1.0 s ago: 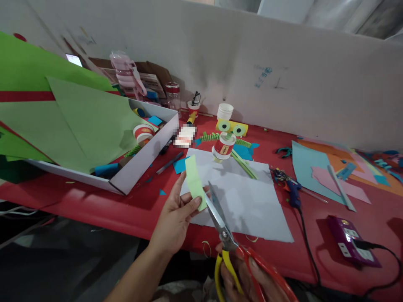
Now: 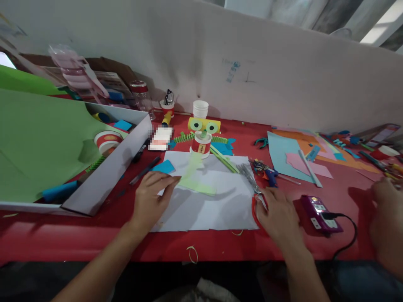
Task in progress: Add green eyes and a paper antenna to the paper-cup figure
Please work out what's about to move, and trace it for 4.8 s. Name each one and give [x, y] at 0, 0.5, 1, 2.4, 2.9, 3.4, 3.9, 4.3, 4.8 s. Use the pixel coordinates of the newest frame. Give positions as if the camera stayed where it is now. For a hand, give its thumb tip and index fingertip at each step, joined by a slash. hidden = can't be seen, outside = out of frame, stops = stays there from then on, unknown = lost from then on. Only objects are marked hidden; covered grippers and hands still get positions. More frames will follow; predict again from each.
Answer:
light green paper strip: [197, 187] [192, 201] [192, 193] [193, 194] [194, 195] [193, 197] [189, 197] [190, 197] [195, 200]
light green paper strip: [192, 167] [196, 181] stops
left hand: [175, 183]/[181, 181] [178, 203]/[185, 203] [183, 198]/[183, 201] [181, 194]/[177, 198] [178, 194]/[173, 199] [174, 196]/[181, 200] [189, 220]/[193, 203] [190, 224]/[193, 202] [190, 204]/[193, 205]
right hand: [256, 198]/[254, 188] [209, 185]/[205, 180] [200, 196]/[199, 199] [204, 195]/[209, 200] [204, 196]/[212, 201] [205, 199]/[210, 198] [203, 212]/[198, 202] [196, 218]/[197, 202] [205, 208]/[204, 205]

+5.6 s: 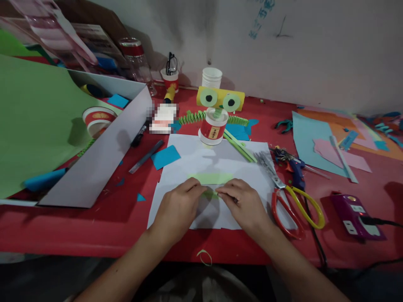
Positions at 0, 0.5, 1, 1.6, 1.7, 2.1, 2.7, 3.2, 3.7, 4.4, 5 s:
light green paper strip: [210, 192] [208, 195] [207, 195] [202, 195] [201, 195] [201, 194] [196, 194] [189, 193] [201, 196] [204, 196] [211, 196]
left hand: [195, 193]/[208, 190] [194, 204]/[207, 194] [198, 203]/[208, 193] [192, 194]/[201, 191] [188, 192]/[199, 192] [188, 201]/[198, 194] [181, 199]/[194, 194] [159, 199]/[173, 195] [194, 199]/[201, 197] [204, 211]/[206, 195] [200, 195]/[206, 199]
right hand: [221, 192]/[214, 192] [226, 200]/[215, 193] [227, 202]/[218, 194] [211, 213]/[208, 195] [211, 212]/[208, 195] [218, 207]/[209, 197] [216, 206]/[200, 192] [215, 209]/[200, 193] [226, 211]/[210, 197] [234, 208]/[226, 203] [220, 195]/[217, 197]

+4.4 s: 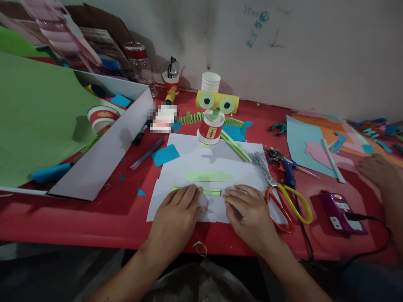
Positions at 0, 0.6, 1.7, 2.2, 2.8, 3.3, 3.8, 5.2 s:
light green paper strip: [201, 191] [207, 191] [212, 169] [212, 167] [213, 168] [213, 168] [215, 171] [213, 161]
left hand: [201, 205]/[203, 190] [198, 189]/[203, 193] [210, 169]/[213, 171] [210, 166]/[210, 169] [209, 167]/[215, 169] [209, 167]/[214, 169] [212, 168]/[215, 170] [208, 161]/[209, 160]
right hand: [229, 202]/[221, 198] [215, 190]/[213, 191] [219, 172]/[219, 166] [218, 172]/[220, 170] [220, 168]/[219, 168] [221, 169]/[217, 168] [220, 170]/[213, 170] [228, 166]/[225, 167]

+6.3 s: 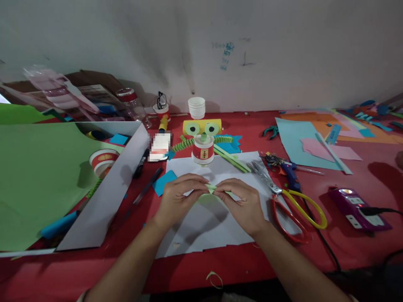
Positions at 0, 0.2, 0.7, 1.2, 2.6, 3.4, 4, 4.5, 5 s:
left hand: [205, 188]/[211, 191] [205, 190]/[210, 192] [208, 188]/[208, 184] [208, 191]/[209, 193] [215, 195]/[208, 184] [214, 194]/[206, 185] [212, 193]/[207, 183] [210, 190]/[206, 185] [207, 186]/[201, 182]
right hand: [217, 191]/[213, 194] [217, 192]/[214, 195] [220, 191]/[216, 195] [218, 195]/[211, 200] [214, 192]/[212, 194] [211, 196]/[210, 192] [212, 199]/[214, 188] stops

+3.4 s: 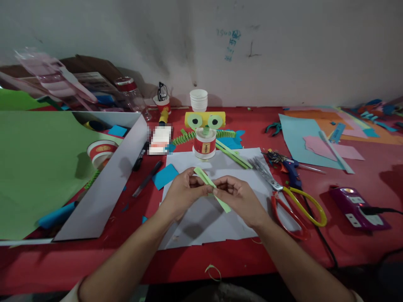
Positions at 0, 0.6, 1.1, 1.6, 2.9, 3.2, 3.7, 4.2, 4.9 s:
light green paper strip: [212, 189] [212, 184] [211, 185] [211, 186] [211, 187] [212, 186] [203, 176] stops
left hand: [215, 189]/[208, 179] [213, 188]/[209, 178] [211, 185]/[207, 180] [209, 181]/[202, 176] [203, 178]/[197, 167] [212, 182]/[208, 176] [205, 174]/[200, 174] [208, 176]/[202, 175] [212, 179]/[206, 176]
right hand: [213, 191]/[211, 187] [213, 194]/[216, 183] [213, 193]/[214, 184] [213, 194]/[214, 186] [213, 194]/[215, 185] [213, 194]/[215, 186] [216, 187]/[219, 180] [218, 181]/[218, 185] [216, 183]/[216, 186]

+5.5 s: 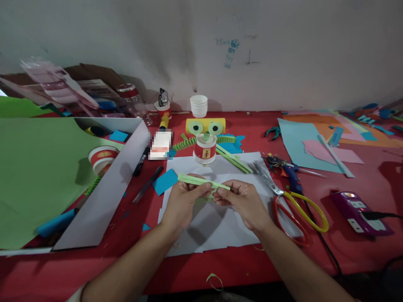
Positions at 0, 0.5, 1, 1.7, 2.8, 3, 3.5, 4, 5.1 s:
light green paper strip: [204, 183] [204, 183] [206, 186] [209, 186] [210, 193] [210, 195] [212, 192] [213, 192] [209, 191]
left hand: [213, 184]/[207, 183] [213, 184]/[206, 184] [214, 187]/[205, 179] [211, 185]/[209, 183] [206, 196]/[209, 202] [208, 197]/[210, 204] [207, 193]/[216, 196] [212, 195]/[221, 191] [209, 191]/[215, 194]
right hand: [217, 188]/[217, 191] [216, 190]/[219, 192] [215, 192]/[216, 195] [219, 189]/[220, 190] [218, 199]/[213, 183] [214, 199]/[209, 199] [216, 192]/[216, 193] [218, 192]/[218, 192] [229, 185]/[227, 185]

